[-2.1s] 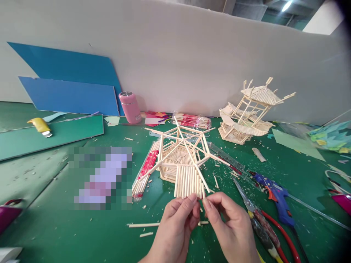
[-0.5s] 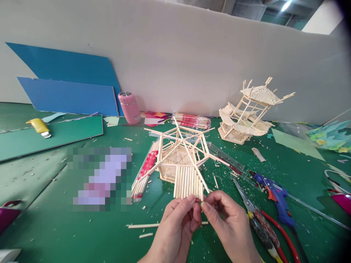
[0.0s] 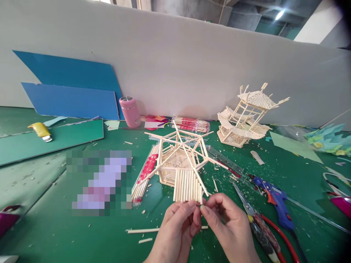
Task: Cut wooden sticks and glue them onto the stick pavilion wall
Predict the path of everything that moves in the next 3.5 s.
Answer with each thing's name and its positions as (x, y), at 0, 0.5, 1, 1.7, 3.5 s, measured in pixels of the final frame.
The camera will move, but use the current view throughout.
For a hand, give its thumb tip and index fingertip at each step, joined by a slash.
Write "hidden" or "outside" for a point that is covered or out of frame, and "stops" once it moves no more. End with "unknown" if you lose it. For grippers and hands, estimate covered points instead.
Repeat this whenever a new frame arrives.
red and yellow handled scissors: (258, 226) (258, 226) (258, 226) (258, 226) (230, 259)
short wooden stick piece: (201, 198) (201, 197) (205, 208) (208, 233) (196, 227)
left hand: (195, 201)/(195, 218) (202, 202)/(199, 221) (208, 202)/(207, 213) (210, 235)/(213, 249) (201, 231)/(203, 231)
right hand: (203, 207)/(206, 213) (203, 203)/(208, 209) (205, 211)/(207, 210) (211, 230)/(209, 243) outside/(232, 243)

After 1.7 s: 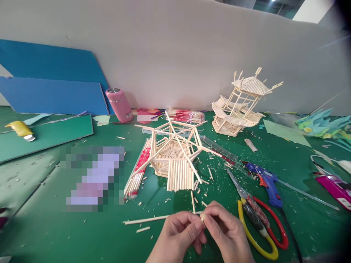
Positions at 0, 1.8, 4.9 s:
red and yellow handled scissors: (252, 208) (223, 239) hidden
short wooden stick piece: (202, 218) (190, 214) (192, 230)
left hand: (203, 220)/(206, 232) (195, 217)/(197, 217) (195, 232)/(201, 244)
right hand: (204, 216)/(203, 227) outside/(226, 225) unknown

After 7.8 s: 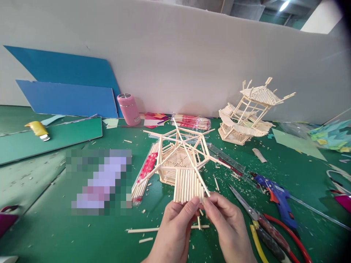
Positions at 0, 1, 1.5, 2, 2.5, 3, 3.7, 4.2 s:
left hand: (200, 198)/(201, 208) (200, 198)/(199, 211) (198, 197)/(198, 208) (195, 196)/(196, 208) (196, 196)/(197, 208) (197, 194)/(201, 206) (205, 197)/(207, 200) (210, 198)/(207, 200)
right hand: (204, 202)/(203, 217) (205, 202)/(204, 219) (203, 206)/(203, 219) (202, 205)/(202, 217) (201, 204)/(202, 216) (201, 204)/(202, 214) (200, 205)/(199, 212) (234, 202)/(227, 219)

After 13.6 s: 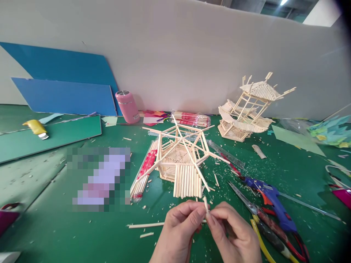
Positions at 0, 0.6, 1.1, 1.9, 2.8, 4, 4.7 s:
short wooden stick piece: (206, 205) (204, 193) (202, 192) stops
left hand: (206, 208)/(209, 215) (202, 206)/(202, 202) (202, 198)/(200, 205) (197, 194)/(199, 207) (197, 193)/(199, 206) (187, 210)/(188, 208) (197, 226)/(204, 223)
right hand: (208, 215)/(207, 229) (205, 205)/(207, 217) (204, 203)/(205, 210) (206, 200)/(205, 206) (205, 199)/(205, 208) (234, 199)/(247, 216) (215, 199)/(212, 198)

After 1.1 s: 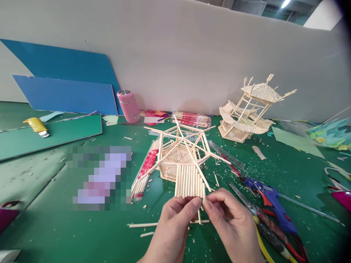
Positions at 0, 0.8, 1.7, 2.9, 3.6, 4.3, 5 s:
loose medium wooden stick: (199, 216) (199, 216) (199, 216) (199, 216) (199, 216) (195, 209) (199, 203)
left hand: (204, 198)/(202, 205) (198, 194)/(201, 207) (198, 193)/(201, 206) (188, 210)/(189, 208) (198, 226)/(204, 224) (194, 224)/(196, 229) (215, 219)/(216, 239)
right hand: (206, 203)/(206, 210) (207, 200)/(207, 206) (206, 200)/(206, 208) (235, 200)/(247, 217) (215, 199)/(212, 198) (206, 189)/(203, 190) (212, 207)/(213, 211)

